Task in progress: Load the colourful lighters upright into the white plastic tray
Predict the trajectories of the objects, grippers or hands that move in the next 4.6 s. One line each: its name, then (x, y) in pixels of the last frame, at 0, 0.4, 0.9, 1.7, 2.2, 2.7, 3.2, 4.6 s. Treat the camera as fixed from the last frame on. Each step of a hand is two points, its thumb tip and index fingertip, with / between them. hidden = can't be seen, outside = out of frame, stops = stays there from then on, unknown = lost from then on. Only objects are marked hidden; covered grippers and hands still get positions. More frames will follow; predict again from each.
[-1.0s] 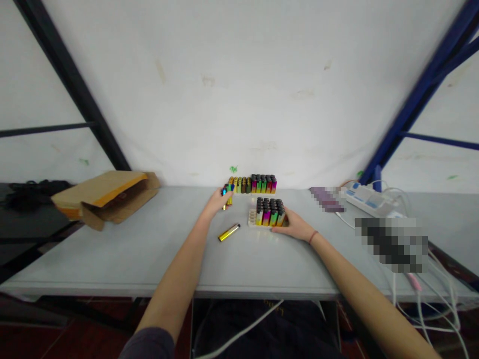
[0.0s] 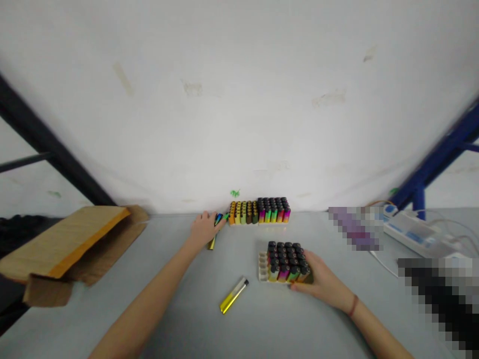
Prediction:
bunch of rainbow lighters: (218, 225) (216, 224) (216, 223) (221, 220) (222, 218) (216, 221) (216, 221) (222, 217)
yellow and silver lighter: (234, 295) (234, 295) (234, 295) (234, 295) (234, 295) (221, 271) (183, 243) hidden
left hand: (224, 219)/(220, 214) (215, 239)/(217, 227) (222, 236)/(221, 228) (226, 233)/(223, 218) (228, 224)/(227, 213) (226, 275)/(233, 265) (193, 243)/(193, 236) (228, 220)/(228, 212)
right hand: (290, 285)/(288, 250) (290, 283)/(286, 250) (290, 279)/(288, 250) (290, 277)/(290, 247) (288, 275)/(289, 245) stops

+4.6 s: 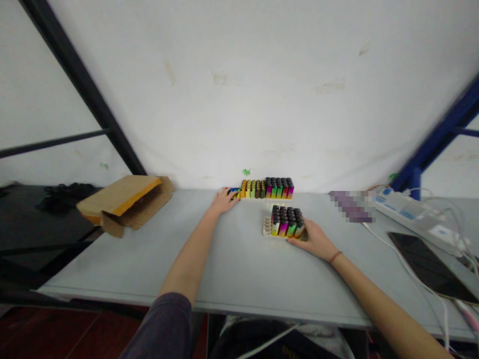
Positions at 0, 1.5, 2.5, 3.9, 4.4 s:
bunch of yellow gradient lighters: (275, 221) (273, 215) (268, 212) (230, 211) (227, 209)
left hand: (238, 199)/(238, 193) (280, 228)/(278, 209) (274, 213)/(266, 200) (235, 239)/(231, 218) (223, 221)/(219, 207)

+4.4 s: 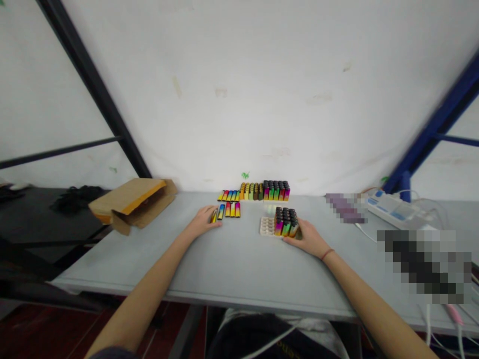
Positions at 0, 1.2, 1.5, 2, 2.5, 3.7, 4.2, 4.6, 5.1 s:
bunch of magenta gradient lighters: (278, 222) (278, 222) (278, 222) (278, 218) (276, 219) (231, 221) (227, 224) stops
left hand: (223, 222)/(220, 208) (237, 215)/(240, 209) (251, 217)/(248, 198) (282, 230)/(278, 212) (279, 227)/(280, 218) (235, 219)/(232, 218) (234, 217)/(220, 213) (224, 223)/(221, 215) (225, 233)/(224, 230)

